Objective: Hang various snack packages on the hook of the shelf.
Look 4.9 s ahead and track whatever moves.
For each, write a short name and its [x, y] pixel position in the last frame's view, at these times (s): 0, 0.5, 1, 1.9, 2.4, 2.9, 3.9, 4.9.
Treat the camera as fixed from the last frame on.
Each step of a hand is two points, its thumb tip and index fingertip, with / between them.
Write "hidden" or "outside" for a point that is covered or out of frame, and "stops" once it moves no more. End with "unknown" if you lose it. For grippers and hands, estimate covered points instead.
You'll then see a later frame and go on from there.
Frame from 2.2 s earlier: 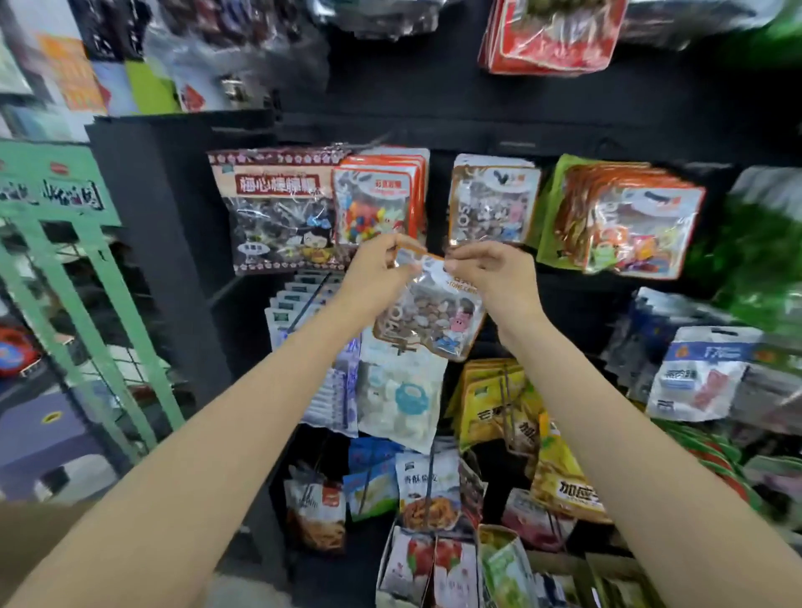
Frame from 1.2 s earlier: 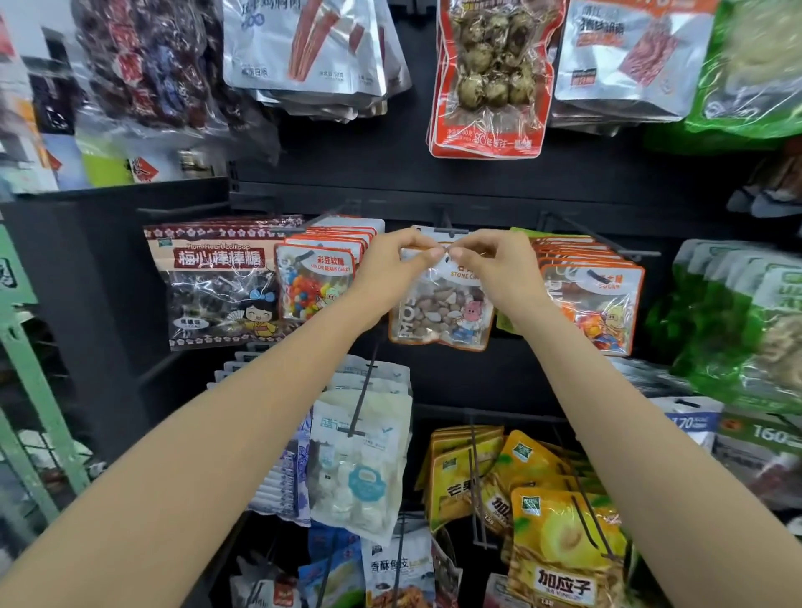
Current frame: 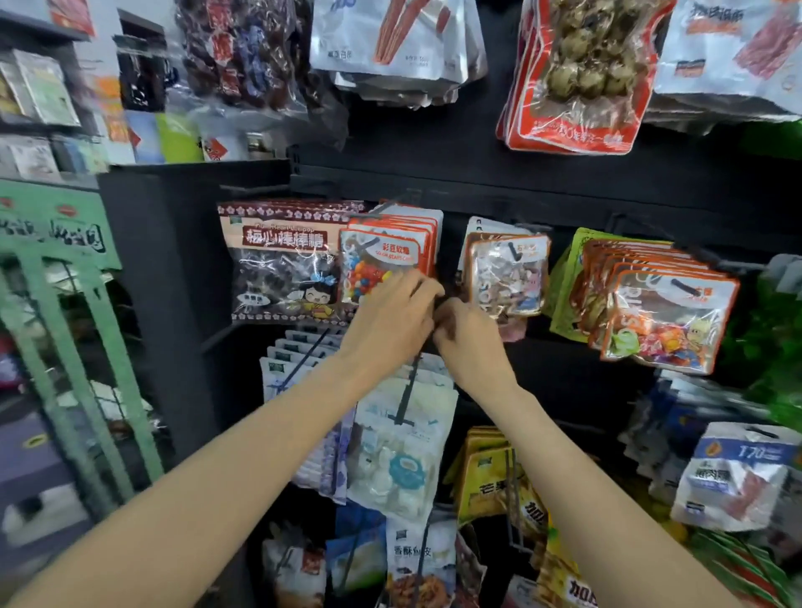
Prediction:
orange-edged stone candy packet: hidden hidden outside outside outside [266, 560] [530, 306] [519, 280]
left hand: [423, 317]/[434, 297] [45, 538]/[39, 543] outside outside outside [307, 469]/[303, 474] [510, 257]/[513, 255] [471, 274]/[488, 227]
right hand: [443, 328]/[435, 315] [78, 522]/[67, 523] outside outside [8, 561]/[4, 587] [332, 455]/[329, 467] [527, 253]/[526, 259] [512, 296]/[526, 262]

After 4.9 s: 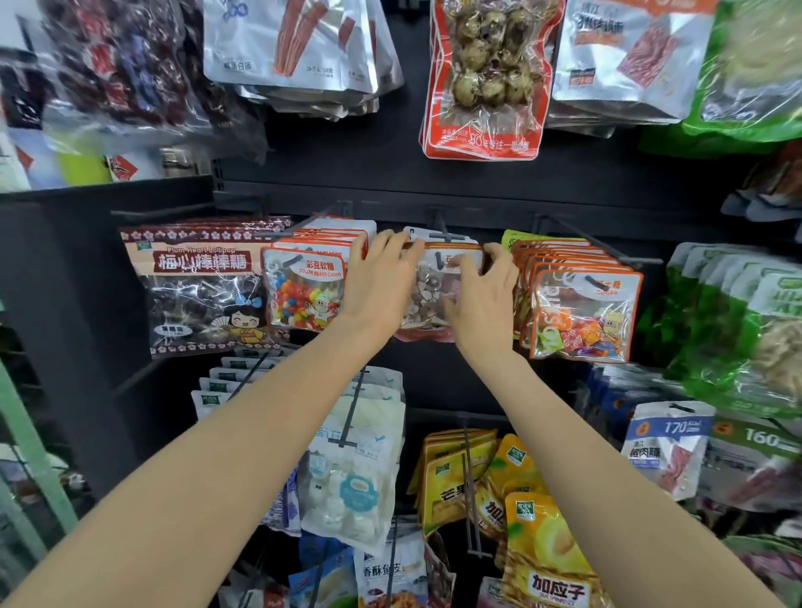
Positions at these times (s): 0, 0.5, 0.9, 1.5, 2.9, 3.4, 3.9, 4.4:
orange-edged stone candy packet: [437, 286] [391, 317] [391, 317] [391, 317] [391, 317] [391, 317] hidden hidden
orange-edged stone candy packet: hidden hidden hidden outside outside [317, 409] [439, 305] [439, 303]
left hand: [408, 278]/[420, 230] [255, 405]/[247, 400] outside outside outside [323, 353]/[314, 357] [439, 255]/[440, 254] [453, 249]/[447, 250]
right hand: [450, 298]/[461, 263] [267, 422]/[262, 426] outside outside outside [317, 339]/[316, 356] [451, 250]/[442, 257] [462, 248]/[451, 255]

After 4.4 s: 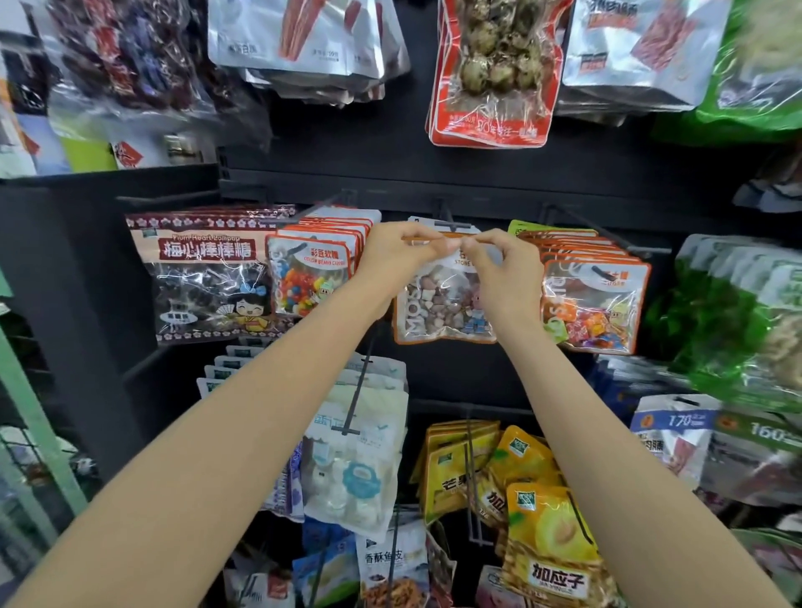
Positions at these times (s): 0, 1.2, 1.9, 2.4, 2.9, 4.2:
orange-edged stone candy packet: [445, 292] [443, 278] hidden hidden hidden [418, 300]
orange-edged stone candy packet: hidden hidden hidden outside outside [329, 417]
left hand: [460, 238]/[454, 239] [403, 286]/[416, 246] outside outside outside [342, 350]/[344, 350]
right hand: [469, 237]/[457, 245] [445, 301]/[459, 272] outside outside outside [352, 346]/[352, 352]

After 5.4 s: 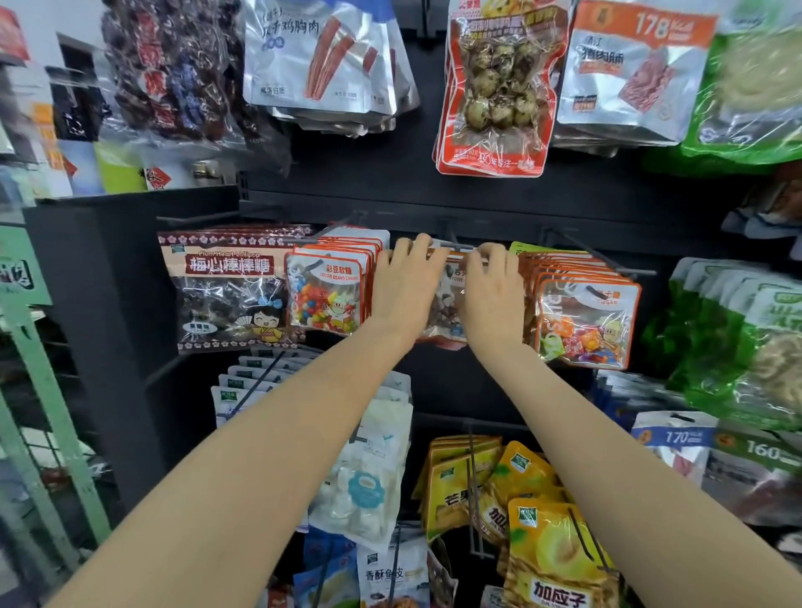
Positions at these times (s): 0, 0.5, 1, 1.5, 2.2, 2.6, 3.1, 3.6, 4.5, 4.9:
orange-edged stone candy packet: hidden hidden hidden outside outside outside outside [373, 357] [447, 309] [442, 302]
left hand: [430, 282]/[440, 239] [388, 321]/[402, 294] [64, 500]/[56, 505] outside outside outside outside [382, 304]/[382, 305] [458, 264]/[454, 257] [428, 321]/[438, 254]
right hand: [471, 292]/[474, 260] [418, 327]/[418, 316] [74, 506]/[66, 512] outside outside outside [18, 485]/[26, 507] [398, 303]/[400, 306] [472, 265]/[469, 267] [446, 295]/[461, 271]

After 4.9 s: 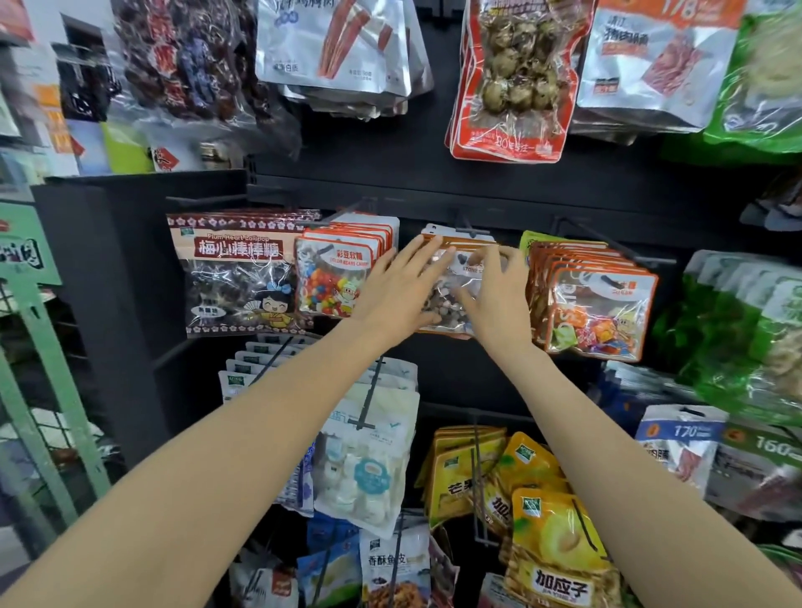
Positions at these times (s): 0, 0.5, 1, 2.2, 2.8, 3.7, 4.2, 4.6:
orange-edged stone candy packet: [454, 290] [462, 283] [458, 269] [458, 269] [458, 269] [458, 269] [458, 269] hidden
orange-edged stone candy packet: hidden hidden hidden outside outside [64, 530] [422, 338] [461, 294]
left hand: [438, 309]/[451, 241] [419, 307]/[438, 255] [198, 437]/[201, 433] outside outside [70, 478]/[66, 484] [425, 294]/[424, 289] [466, 250]/[464, 247]
right hand: [457, 283]/[473, 258] [461, 317]/[466, 291] [229, 416]/[220, 417] outside outside [103, 451]/[132, 472] [440, 284]/[437, 281] [479, 247]/[474, 246]

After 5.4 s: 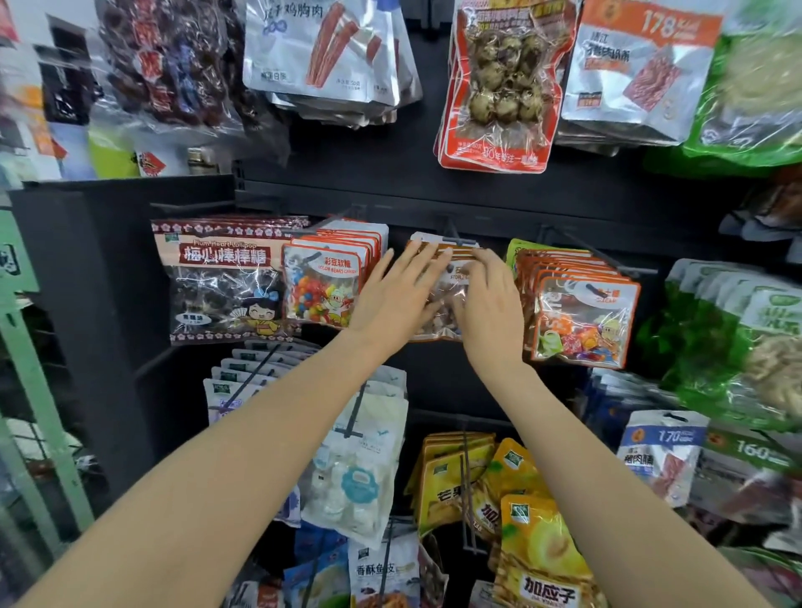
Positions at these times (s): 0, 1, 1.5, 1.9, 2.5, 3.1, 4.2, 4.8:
orange-edged stone candy packet: hidden hidden outside outside outside [340, 354] [442, 296] [452, 303]
left hand: [438, 296]/[445, 243] outside outside outside outside [354, 299]/[341, 308] [435, 310]/[442, 248] [166, 408]/[176, 388]
right hand: [455, 302]/[468, 272] outside outside outside outside [363, 293]/[367, 302] [457, 306]/[472, 273] [214, 405]/[210, 403]

